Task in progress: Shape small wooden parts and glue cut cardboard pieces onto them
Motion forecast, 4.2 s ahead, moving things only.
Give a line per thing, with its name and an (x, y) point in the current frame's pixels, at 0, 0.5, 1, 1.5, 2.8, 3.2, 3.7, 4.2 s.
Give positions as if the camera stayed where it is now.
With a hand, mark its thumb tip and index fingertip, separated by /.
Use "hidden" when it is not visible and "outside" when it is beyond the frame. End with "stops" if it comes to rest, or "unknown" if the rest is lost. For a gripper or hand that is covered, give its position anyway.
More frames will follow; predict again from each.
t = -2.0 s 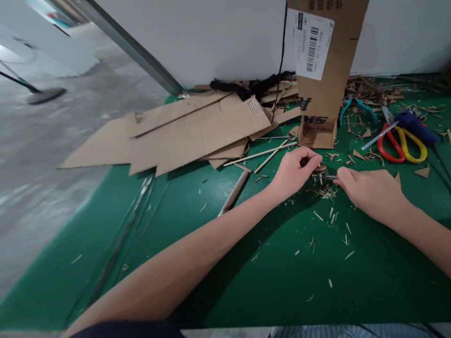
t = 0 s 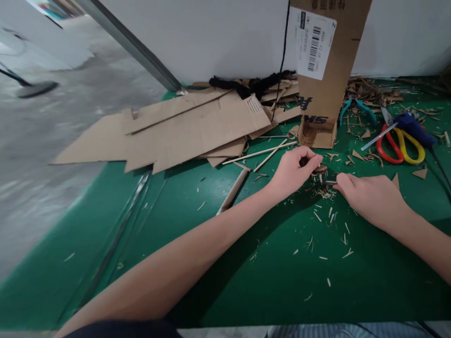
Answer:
right hand: (346, 183)/(349, 189) (345, 182)/(350, 188) (348, 179)/(348, 185) (347, 187)/(348, 190) (350, 185)/(345, 188) (353, 184)/(345, 187) stops

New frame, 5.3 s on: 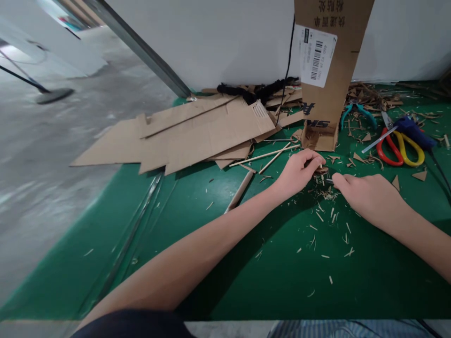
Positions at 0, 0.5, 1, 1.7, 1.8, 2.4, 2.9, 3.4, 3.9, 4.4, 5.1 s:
right hand: (355, 186)/(344, 187) (348, 187)/(348, 189) (352, 186)/(348, 190) (359, 193)/(344, 193) (357, 190)/(345, 193) (341, 186)/(351, 189) (338, 186)/(347, 188) (340, 184)/(343, 181) (338, 181)/(341, 180) (339, 184)/(344, 182) (339, 185)/(344, 185)

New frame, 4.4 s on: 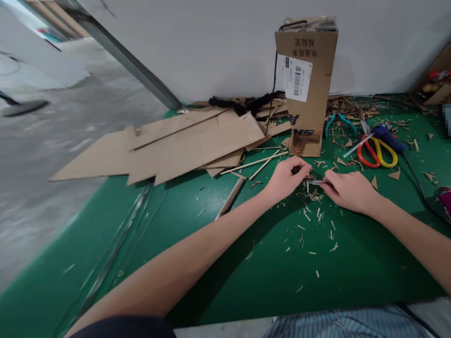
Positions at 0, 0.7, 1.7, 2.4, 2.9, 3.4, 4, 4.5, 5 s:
right hand: (322, 186)/(327, 184) (322, 187)/(328, 187) (324, 185)/(330, 186) (331, 188)/(325, 189) (335, 188)/(326, 185) (332, 188)/(327, 188) (336, 190)/(326, 187) (332, 194)/(325, 193) (325, 184)/(325, 185)

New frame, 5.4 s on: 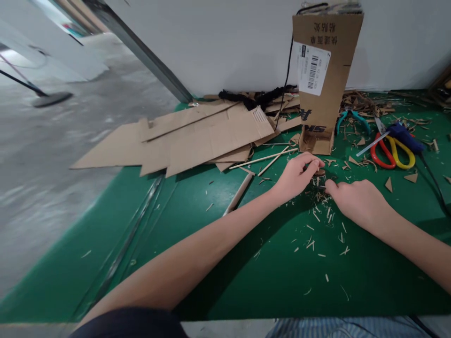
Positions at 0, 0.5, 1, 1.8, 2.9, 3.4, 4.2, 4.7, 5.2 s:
right hand: (342, 192)/(336, 191) (344, 188)/(337, 186) (343, 194)/(337, 193) (335, 187)/(336, 187) (334, 184)/(337, 185) (344, 196)/(335, 192) (339, 190)/(335, 190) (332, 188)/(335, 189) (337, 190)/(334, 188)

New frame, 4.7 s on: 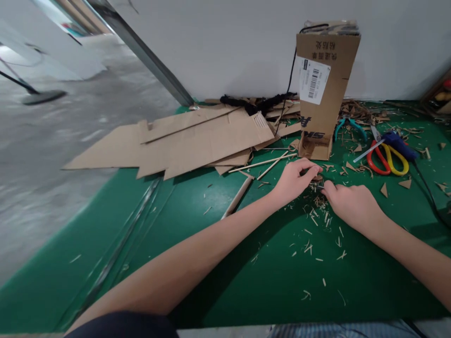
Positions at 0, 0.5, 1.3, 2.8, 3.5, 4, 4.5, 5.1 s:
left hand: (318, 167)/(322, 174) (319, 167)/(320, 175) (320, 168)/(318, 178) (322, 171)/(321, 179) (322, 170)/(318, 180) stops
right hand: (330, 193)/(333, 194) (335, 195)/(332, 193) (334, 195)/(334, 194) (340, 200)/(333, 197) stops

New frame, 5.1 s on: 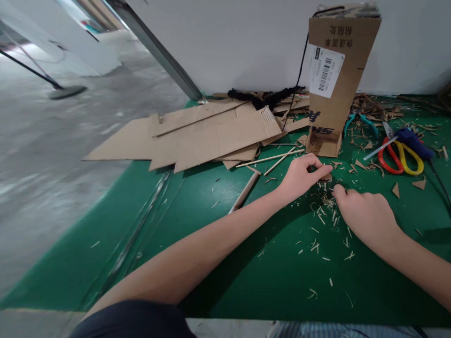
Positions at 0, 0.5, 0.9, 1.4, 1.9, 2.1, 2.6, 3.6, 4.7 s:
metal craft knife: (331, 191) (333, 192) (334, 182) (333, 182) (332, 185) stops
right hand: (351, 199)/(345, 199) (341, 197)/(346, 200) (339, 186)/(349, 190) (337, 186)/(345, 189) (337, 189)/(342, 189) (336, 190)/(344, 191) stops

